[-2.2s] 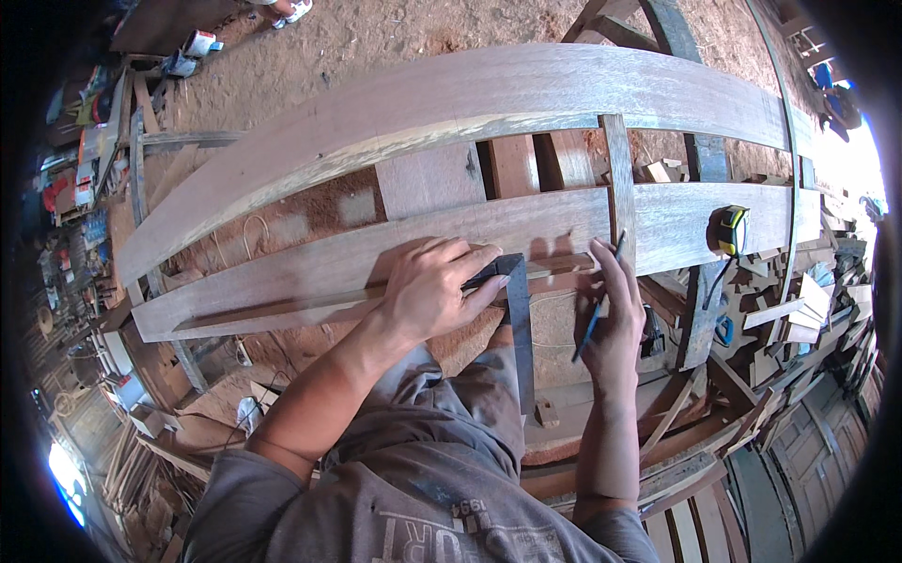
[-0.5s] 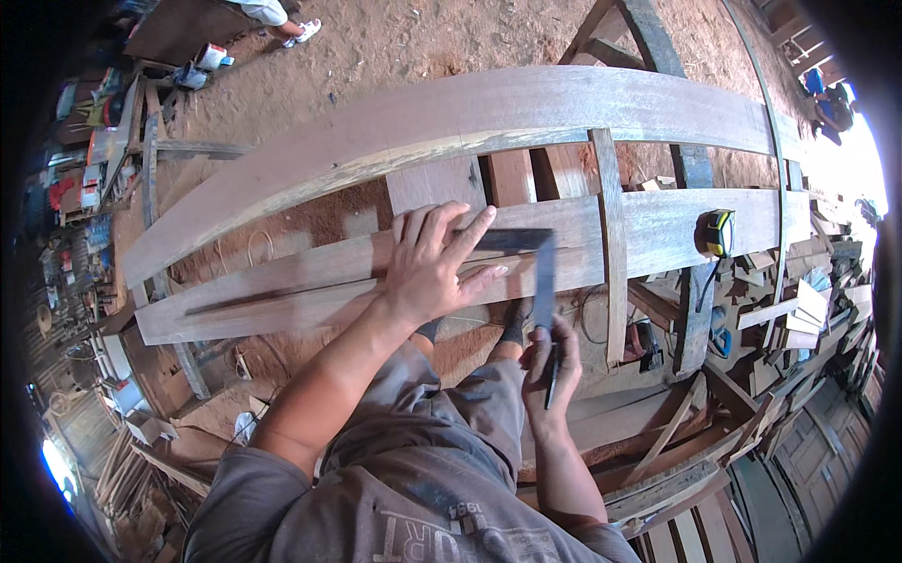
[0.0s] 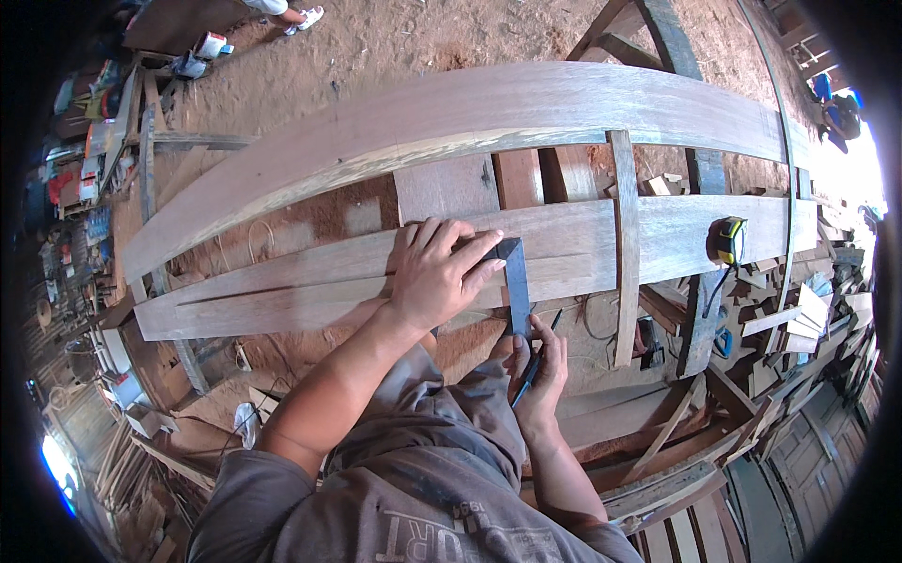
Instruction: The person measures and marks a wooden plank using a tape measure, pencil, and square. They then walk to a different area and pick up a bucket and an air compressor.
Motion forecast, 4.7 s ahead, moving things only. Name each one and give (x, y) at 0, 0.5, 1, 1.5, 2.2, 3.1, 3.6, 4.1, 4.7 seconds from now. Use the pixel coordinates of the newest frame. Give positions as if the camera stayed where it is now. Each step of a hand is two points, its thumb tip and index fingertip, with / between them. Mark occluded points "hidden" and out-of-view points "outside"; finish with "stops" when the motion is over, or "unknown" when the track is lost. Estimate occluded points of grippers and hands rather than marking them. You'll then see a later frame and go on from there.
metal try square: (517, 286) (517, 288) (518, 285) (518, 287) (522, 285) (693, 176) stops
dark blue pencil: (534, 363) (572, 330) (560, 327) (560, 327) (538, 385) (614, 315) (565, 340) (570, 296) (559, 292)
short flat wooden slat: (627, 246) (627, 246) (627, 246) (627, 246) (627, 246) (621, 236) (546, 233) (550, 243) (541, 230)
long thin wooden strip: (366, 289) (374, 278) (378, 276) (375, 277) (324, 304) (304, 324) (304, 324) (278, 327) (282, 308)
left hand: (499, 268)/(497, 235) (498, 272)/(499, 241) (498, 278)/(501, 244) (498, 272)/(499, 243) (504, 268)/(496, 232) (452, 278)/(436, 250) (459, 275)/(444, 247) (509, 279)/(509, 245) (508, 269)/(525, 255)
right hand: (521, 341)/(534, 318) (560, 310)/(565, 286) (547, 306)/(548, 289) (544, 305)/(547, 287) (534, 358)/(546, 337) (603, 301)/(636, 271) (569, 310)/(577, 292) (543, 295)/(575, 267) (539, 285)/(561, 260)

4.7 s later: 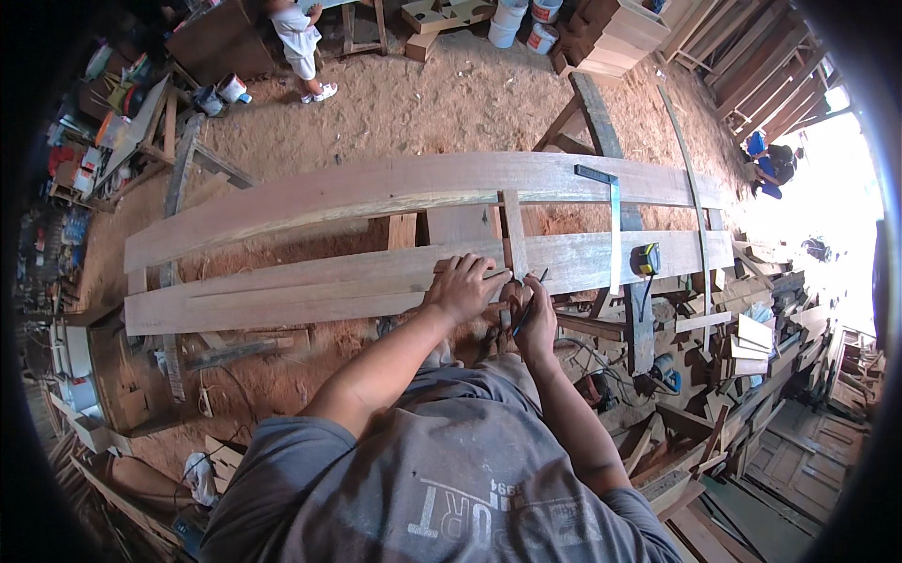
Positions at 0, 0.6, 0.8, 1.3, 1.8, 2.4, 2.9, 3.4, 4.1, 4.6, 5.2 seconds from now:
dark blue pencil: (530, 301) (523, 302) (523, 310) (526, 299) (567, 327) hidden hidden (585, 378) (544, 354) (567, 356) (574, 357)
short flat wooden slat: (517, 256) (513, 252) (517, 254) (509, 250) (548, 327) (476, 226) (462, 269) (487, 293) (481, 259) (459, 214) (456, 211)
long thin wooden strip: (331, 290) (329, 298) (324, 292) (334, 291) (353, 305) (290, 305) stops
left hand: (495, 285)/(506, 276) (492, 286)/(505, 274) (493, 286)/(506, 274) (491, 289)/(498, 272) (517, 331)/(517, 305) (476, 230)/(494, 224) (381, 188)/(395, 186) (395, 198)/(426, 209) (473, 242)/(492, 242) (454, 203)/(462, 204) (455, 193)/(460, 199)
right hand: (516, 297)/(530, 279) (513, 298)/(528, 275) (513, 299)/(528, 278) (512, 296)/(523, 273) (548, 329)/(548, 315) (505, 333)/(505, 302) (526, 349)/(515, 326) (565, 390)/(537, 338) (525, 349)/(501, 305) (544, 345)/(537, 314) (555, 340)/(545, 320)

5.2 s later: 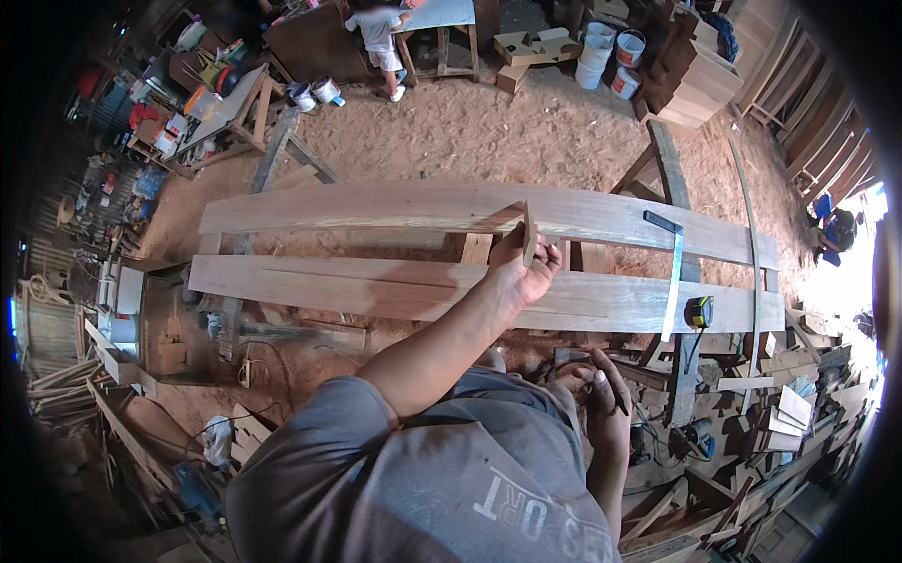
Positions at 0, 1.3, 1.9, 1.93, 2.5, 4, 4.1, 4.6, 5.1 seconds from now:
dark blue pencil: (615, 390) (643, 304) (643, 304) (643, 304) (643, 304) (643, 304) (643, 304) hidden hidden
short flat wooden slat: (530, 236) (559, 277) (598, 281) (597, 281) (578, 287) (578, 281) (576, 287) hidden hidden
long thin wooden strip: (369, 289) (369, 289) (403, 289) (403, 289) (392, 290) (388, 249) stops
left hand: (531, 219)/(535, 225) (558, 293)/(564, 300) (533, 314)/(533, 292) (532, 314)/(533, 293) (536, 313)/(539, 298) (494, 325)/(487, 299) (462, 347)/(449, 321) (358, 418)/(369, 422) (255, 391)/(268, 390)
right hand: (600, 371)/(595, 353) (624, 317)/(624, 302) (583, 345)/(601, 329) (581, 344)/(601, 328) (576, 336)/(602, 321) (570, 294)/(593, 286) (576, 291)/(604, 280) (377, 348)/(390, 345) (240, 333)/(239, 326)

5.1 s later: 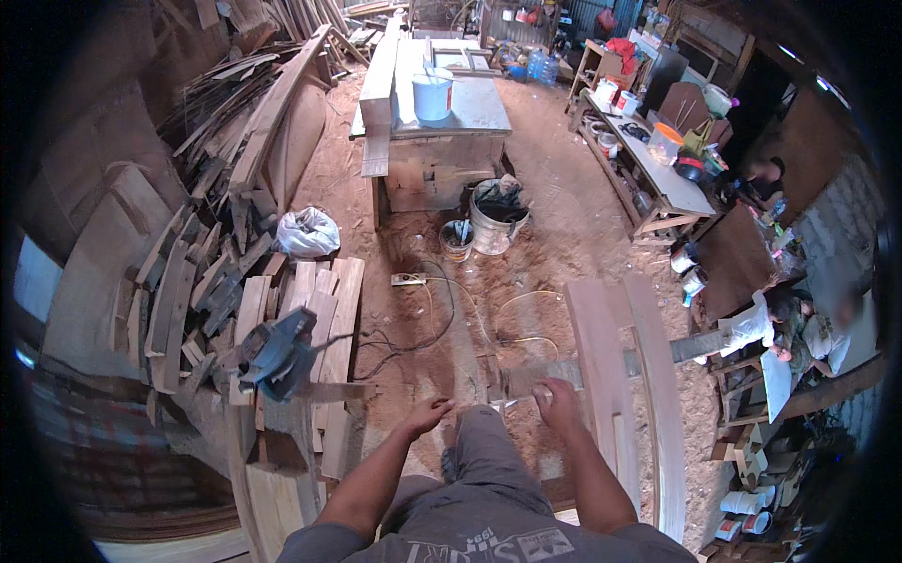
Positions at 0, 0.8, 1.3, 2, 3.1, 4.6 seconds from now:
left hand: (453, 401)/(448, 400) (417, 302)/(406, 317) (494, 248)/(484, 265) (543, 204)/(531, 217) (542, 111)/(537, 117) (505, 73)/(503, 76)
right hand: (537, 392)/(541, 382) (503, 364)/(510, 367) (530, 270)/(540, 284) (618, 241)/(622, 252) (596, 148)/(598, 154) (549, 73)/(550, 76)

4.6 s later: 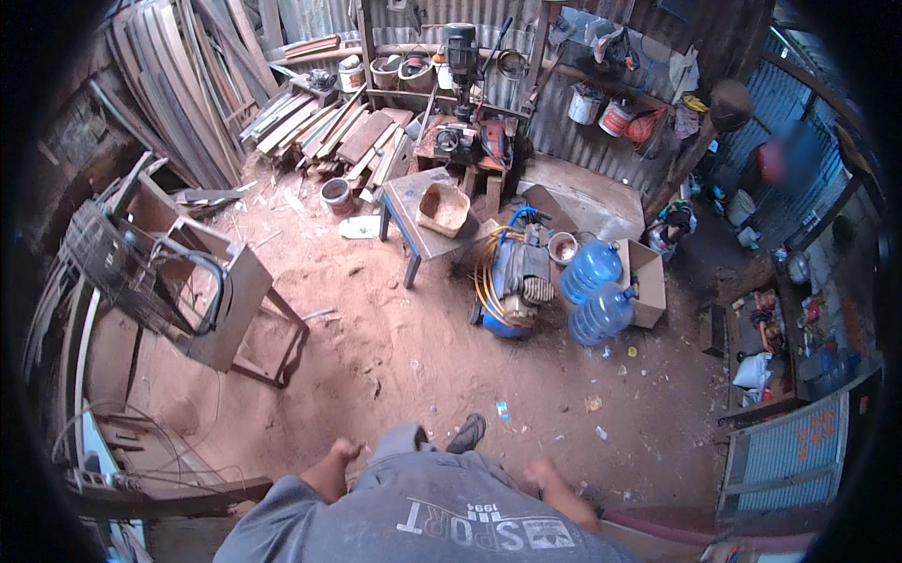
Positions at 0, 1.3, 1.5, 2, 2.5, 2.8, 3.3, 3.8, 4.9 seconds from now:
blue air compressor with yellow hose: (513, 279) (526, 298) (523, 299) (511, 309) (505, 324) (519, 332) (519, 340) (511, 360) (473, 372)
left hand: (365, 444)/(354, 451) (348, 354)/(347, 367) (348, 345)/(344, 357) (373, 345)/(370, 359) (373, 496)/(377, 504) (403, 512)/(401, 516) (391, 423)/(383, 427) (365, 493)/(365, 501) (475, 547)/(477, 549)
right hand: (531, 449)/(531, 452) (550, 222)/(544, 229) (544, 231)/(540, 232) (514, 247)/(510, 250) (509, 278)/(508, 281) (537, 299)/(533, 306) (504, 296)/(513, 304) (460, 362)/(470, 357) (408, 384)/(417, 390)

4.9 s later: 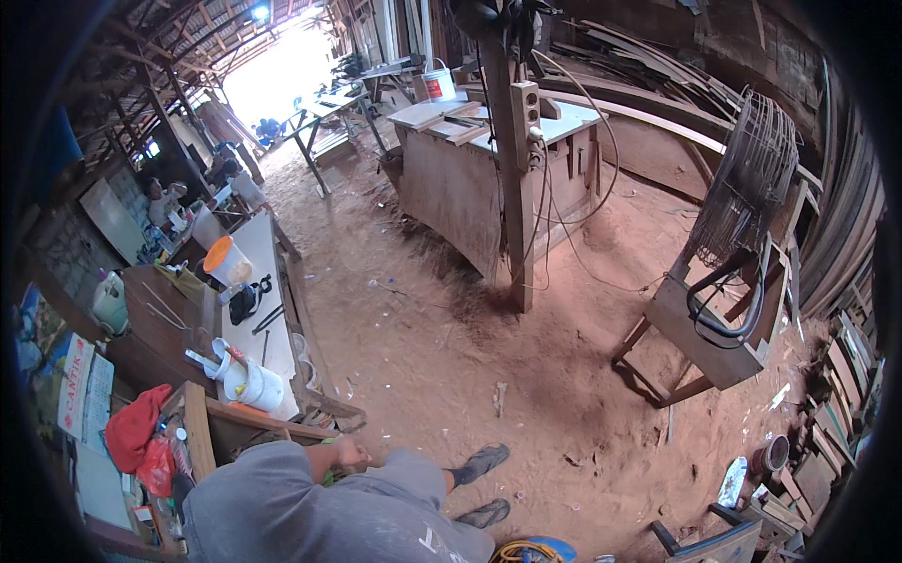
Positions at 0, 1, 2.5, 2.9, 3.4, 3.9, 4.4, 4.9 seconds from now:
blue air compressor with yellow hose: (536, 553) (535, 550) (518, 465) (517, 426) (503, 391) (458, 354) (426, 287) (406, 250)
left hand: (371, 459)/(368, 456) (365, 459)/(361, 459) (347, 368)/(346, 374) (335, 319)/(334, 328) (308, 318)/(307, 326) (289, 286)/(289, 297) (305, 223)/(306, 230) (275, 251)/(274, 260)
right hand: (564, 498)/(554, 501) (557, 513)/(546, 516) (530, 447)/(523, 451) (529, 411)/(522, 415) (522, 380)/(513, 384) (469, 347)/(455, 358) (435, 284)/(423, 289) (411, 242)/(405, 253)

